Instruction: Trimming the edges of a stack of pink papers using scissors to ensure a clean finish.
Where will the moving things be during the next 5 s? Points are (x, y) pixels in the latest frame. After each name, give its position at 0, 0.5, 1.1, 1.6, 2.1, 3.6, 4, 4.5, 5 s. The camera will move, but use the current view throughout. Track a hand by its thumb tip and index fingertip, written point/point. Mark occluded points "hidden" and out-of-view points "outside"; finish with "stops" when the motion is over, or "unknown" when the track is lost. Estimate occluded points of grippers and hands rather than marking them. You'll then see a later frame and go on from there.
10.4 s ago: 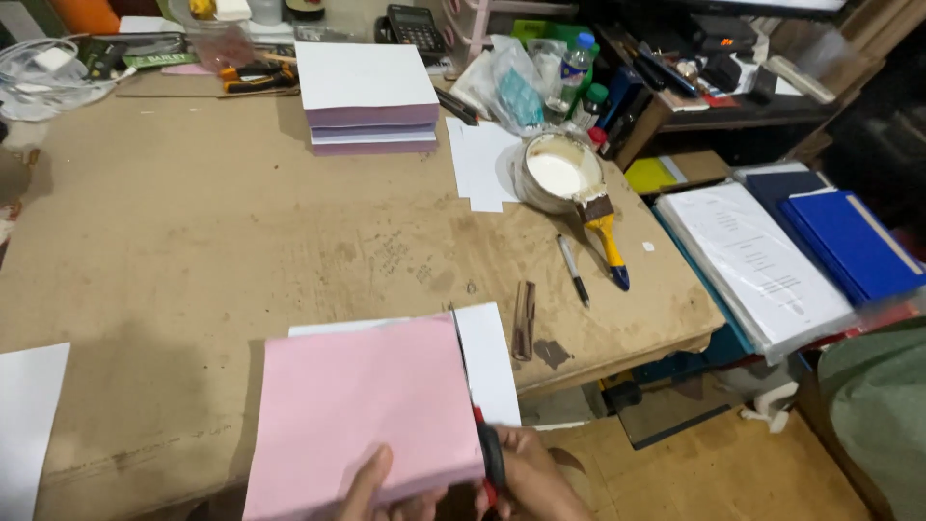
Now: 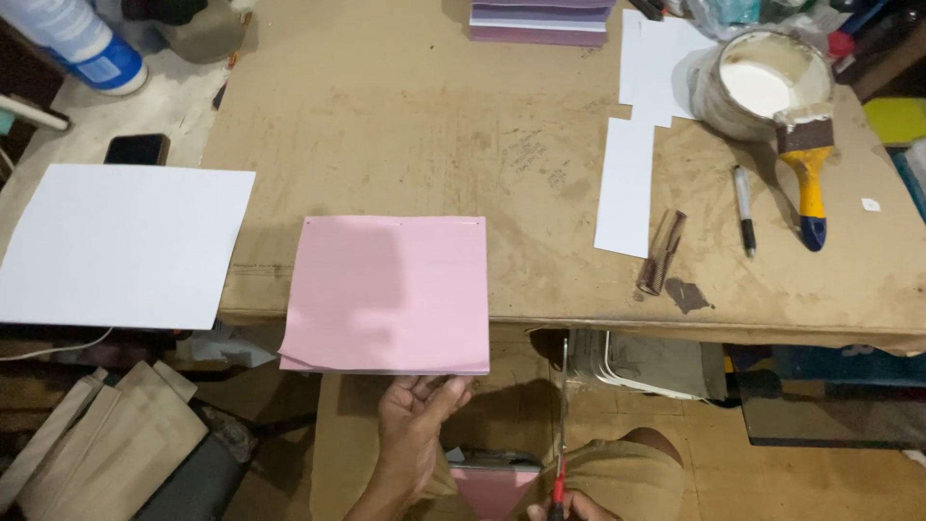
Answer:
stack of pink papers with white cover: (388, 294) (406, 295) (401, 296) (383, 301) (372, 324) (467, 203) (433, 199) (371, 217) (454, 281)
red and black scissors: hidden hidden (682, 425) (763, 255) (763, 285) (763, 285) (763, 302) (797, 269) (779, 269)
left hand: (458, 383)/(450, 360) (465, 381)/(459, 366) (434, 393)/(432, 372) (354, 364)/(382, 344) (333, 368)/(347, 350) (398, 235)/(336, 139) (387, 212)/(351, 168) (401, 257)/(441, 235) (456, 223)/(457, 172)

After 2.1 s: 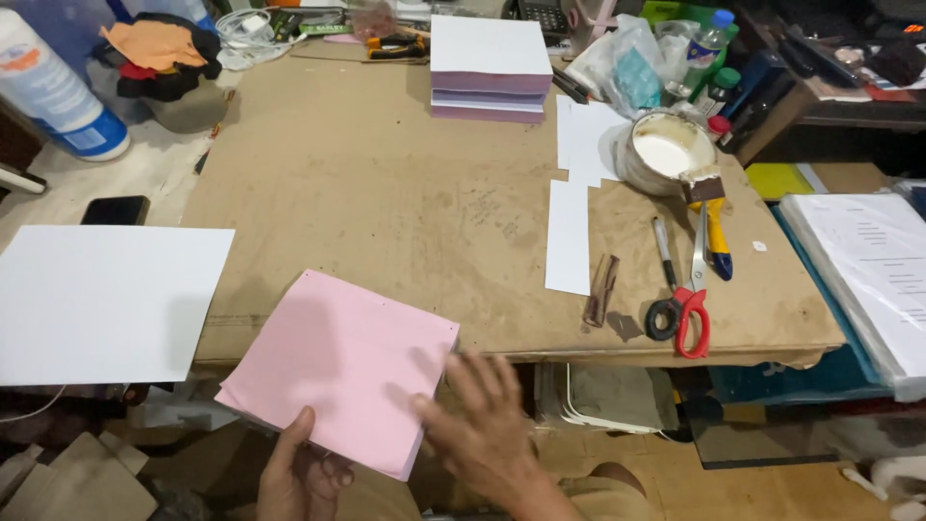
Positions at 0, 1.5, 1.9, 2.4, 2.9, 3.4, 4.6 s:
stack of pink papers with white cover: (344, 369) (432, 252) (403, 249) (350, 265) (423, 322) (432, 289) (422, 289)
red and black scissors: (686, 297) (686, 297) (676, 319) (702, 296) (675, 295) stops
left hand: (309, 410)/(321, 394) (374, 280)/(317, 199) (364, 260)/(331, 223) (378, 297)/(413, 277) (424, 269)/(423, 225) (365, 311)/(347, 282) (341, 308)/(337, 276)
right hand: (432, 399)/(428, 388) (576, 310)/(585, 313) (705, 327)/(710, 329) (760, 279)/(751, 292) (457, 399)/(442, 399) (501, 253)/(496, 269) (493, 306)/(504, 283)

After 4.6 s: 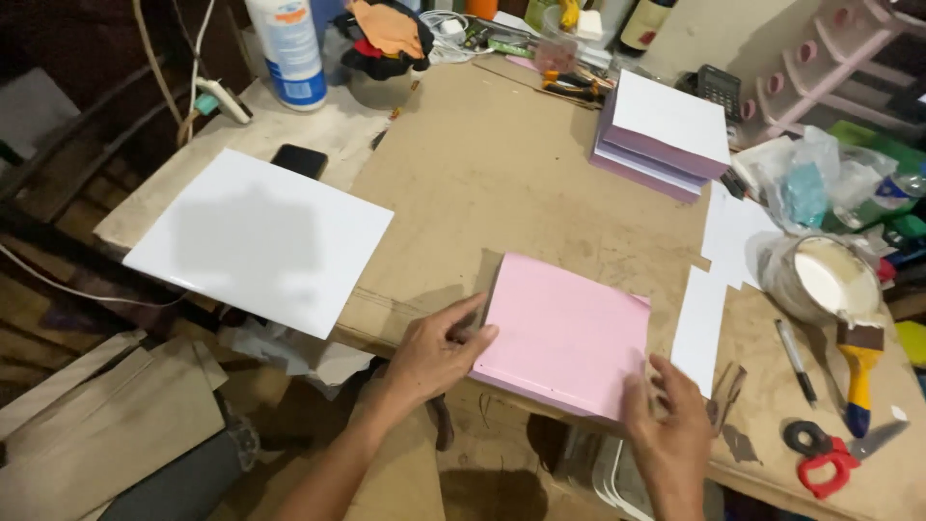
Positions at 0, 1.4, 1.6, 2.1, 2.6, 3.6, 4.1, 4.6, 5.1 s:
stack of pink papers with white cover: (561, 336) (556, 346) (525, 290) stops
large white sheet: (263, 239) (268, 234) (262, 229) (490, 349) (598, 364) (656, 369) (655, 382) outside (620, 288)
left hand: (491, 331)/(482, 294) (272, 313)/(308, 256) (285, 274)/(320, 244) (473, 458)/(494, 419) (417, 361)/(424, 315) (542, 353)/(550, 298) (560, 358)/(569, 316) outside/(861, 372) (550, 272)/(528, 288)
right hand: (630, 379)/(642, 358) (628, 320)/(670, 298) (658, 341)/(695, 316) (540, 377)/(537, 354) (704, 423)/(700, 359) (774, 431)/(767, 400) (784, 447)/(765, 408) outside/(905, 438) (764, 386)/(770, 364)

